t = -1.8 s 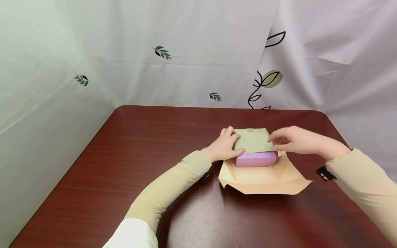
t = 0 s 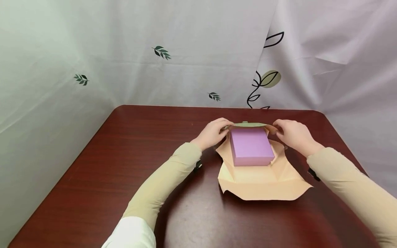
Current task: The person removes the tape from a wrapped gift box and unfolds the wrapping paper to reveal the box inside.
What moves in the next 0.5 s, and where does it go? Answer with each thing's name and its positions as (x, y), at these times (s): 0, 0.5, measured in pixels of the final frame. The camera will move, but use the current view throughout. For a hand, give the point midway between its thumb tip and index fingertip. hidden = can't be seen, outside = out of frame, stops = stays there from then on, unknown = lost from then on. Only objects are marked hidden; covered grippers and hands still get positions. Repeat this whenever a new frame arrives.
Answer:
right hand: (276, 130) (279, 117)

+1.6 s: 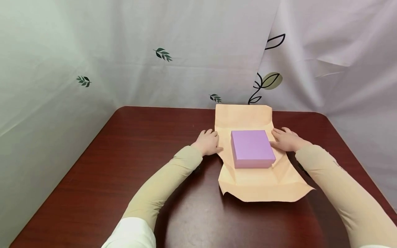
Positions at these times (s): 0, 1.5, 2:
left hand: (217, 148) (237, 185) (238, 196)
right hand: (270, 138) (272, 147) (271, 148)

